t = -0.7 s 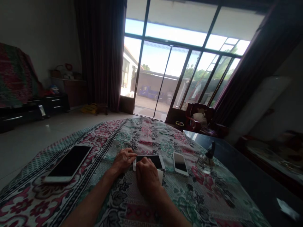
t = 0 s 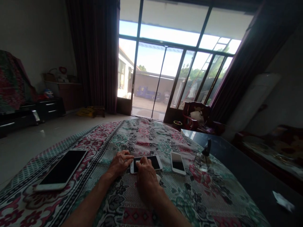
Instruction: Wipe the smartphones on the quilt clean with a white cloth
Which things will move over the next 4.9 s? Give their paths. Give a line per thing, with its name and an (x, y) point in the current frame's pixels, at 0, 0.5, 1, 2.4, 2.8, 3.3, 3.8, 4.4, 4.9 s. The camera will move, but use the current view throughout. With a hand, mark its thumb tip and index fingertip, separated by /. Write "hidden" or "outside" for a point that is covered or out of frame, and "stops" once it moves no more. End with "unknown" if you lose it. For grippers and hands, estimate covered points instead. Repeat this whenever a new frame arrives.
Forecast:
small white cloth: (138, 163) (155, 157) (142, 167) (151, 162) (136, 168) (160, 161) (157, 159) (150, 158) (152, 157)
left hand: (132, 159)/(134, 158) (131, 159)/(134, 158) (131, 159)/(134, 158) (132, 159)/(134, 158) (131, 160)/(133, 159) (132, 159)/(133, 158) (137, 176)/(135, 160) (138, 179)/(134, 164) (137, 179)/(137, 177)
right hand: (139, 169)/(135, 167) (158, 160)/(154, 161) (144, 174)/(141, 173) (154, 170)/(149, 165) (136, 178)/(133, 173) (163, 163)/(159, 163) (159, 162)/(155, 163) (152, 162)/(147, 162) (157, 161)/(152, 161)

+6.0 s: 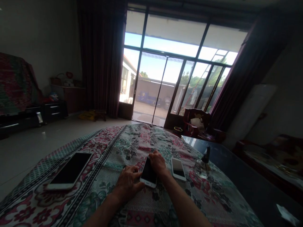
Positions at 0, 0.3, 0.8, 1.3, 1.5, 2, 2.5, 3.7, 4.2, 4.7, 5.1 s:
small white cloth: (151, 154) (148, 160) hidden hidden hidden hidden hidden (155, 163) (151, 186) (153, 161) (151, 168)
right hand: (151, 156)/(150, 160) (148, 166)/(146, 169) (151, 158)/(150, 162) (148, 161)/(146, 163) (145, 170)/(143, 173) (149, 161)/(147, 166) (161, 159)/(158, 162) (157, 167)/(153, 167) (154, 191)/(150, 189) (156, 164)/(153, 165) (151, 166)/(148, 167)

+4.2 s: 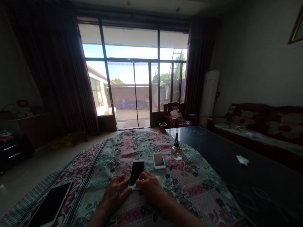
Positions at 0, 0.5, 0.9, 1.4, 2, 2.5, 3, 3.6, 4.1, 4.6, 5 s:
small white cloth: (136, 185) (137, 163) (136, 170) (134, 181) (136, 172) (135, 167) (135, 175) (133, 181) (131, 186) (143, 160) (140, 174)
right hand: (140, 188)/(137, 188) (140, 164)/(137, 166) (135, 168)/(133, 169) (135, 187)/(134, 187) (138, 171)/(137, 175) (137, 170)/(135, 172) (139, 176)/(136, 178) (132, 170)/(131, 171) (136, 189)/(133, 189) (144, 161)/(142, 164) (145, 178)/(139, 178)

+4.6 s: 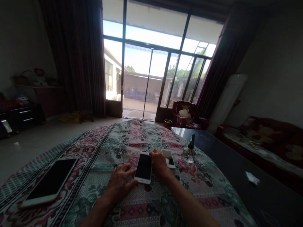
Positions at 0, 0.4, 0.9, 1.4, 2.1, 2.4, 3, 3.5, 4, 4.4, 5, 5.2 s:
small white cloth: (151, 154) (148, 168) (144, 175) (145, 168) (144, 162) (142, 170) (140, 156) (138, 166) (136, 176) (144, 155) (139, 165) (142, 154)
left hand: (136, 181)/(137, 169) (136, 181)/(138, 170) (136, 182)/(138, 170) (136, 181)/(138, 170) (137, 181)/(138, 170) (136, 182)/(138, 170) (137, 181)/(137, 171) (132, 186)/(136, 176) (132, 186)/(136, 175) (135, 186)/(138, 172) (136, 185)/(139, 173) (137, 185)/(139, 172)
right hand: (153, 156)/(149, 158) (153, 174)/(146, 172) (150, 181)/(144, 180) (150, 168)/(145, 169) (150, 170)/(142, 164) (147, 175)/(140, 174) (144, 158)/(140, 161) (142, 170)/(136, 172) (142, 177)/(138, 179) (146, 156)/(143, 156) (145, 165)/(140, 167) (144, 153)/(141, 155)

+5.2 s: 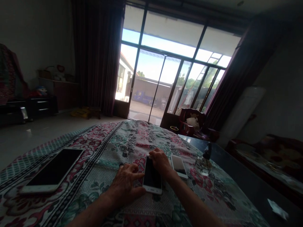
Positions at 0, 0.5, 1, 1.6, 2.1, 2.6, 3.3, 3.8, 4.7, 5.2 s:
white smartphone with black screen: (152, 174) (152, 173) (152, 174) (144, 171) (145, 174) (145, 172) (144, 169) (147, 169) (149, 166) (149, 165)
small white cloth: (151, 156) (147, 172) (156, 170) (148, 167) (148, 167) (148, 168) (145, 160) (150, 175) (158, 164) (154, 163)
left hand: (144, 191)/(147, 176) (143, 191)/(147, 177) (143, 189)/(144, 179) (143, 188)/(142, 188) (139, 178)/(147, 159) (140, 183)/(145, 162) (143, 182)/(143, 162) stops
right hand: (153, 155)/(148, 157) (154, 179)/(148, 180) (162, 175)/(156, 174) (154, 168)/(147, 168) (154, 169)/(147, 170) (154, 175)/(148, 175) (148, 161)/(145, 164) (156, 176)/(149, 178) (161, 170)/(155, 166) (158, 168)/(152, 166)

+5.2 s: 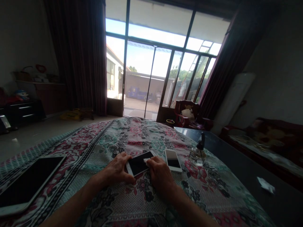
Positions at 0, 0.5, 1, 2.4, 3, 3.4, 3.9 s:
white smartphone with black screen: (141, 163) (141, 163) (141, 163) (138, 162) (137, 163) (133, 161) (133, 161)
small white cloth: (146, 161) (152, 154) hidden (150, 151) (147, 152) (145, 151) (146, 156)
left hand: (134, 182)/(134, 161) (133, 181)/(134, 161) (133, 180)/(130, 164) (128, 176)/(125, 165) (128, 174)/(126, 165) (119, 169)/(123, 153) (121, 169)/(124, 154)
right hand: (151, 165)/(144, 164) (157, 161)/(150, 159) (138, 167)/(132, 164) (152, 155)/(148, 154) (149, 157)/(145, 155) (149, 158)/(144, 155) (150, 167)/(143, 164)

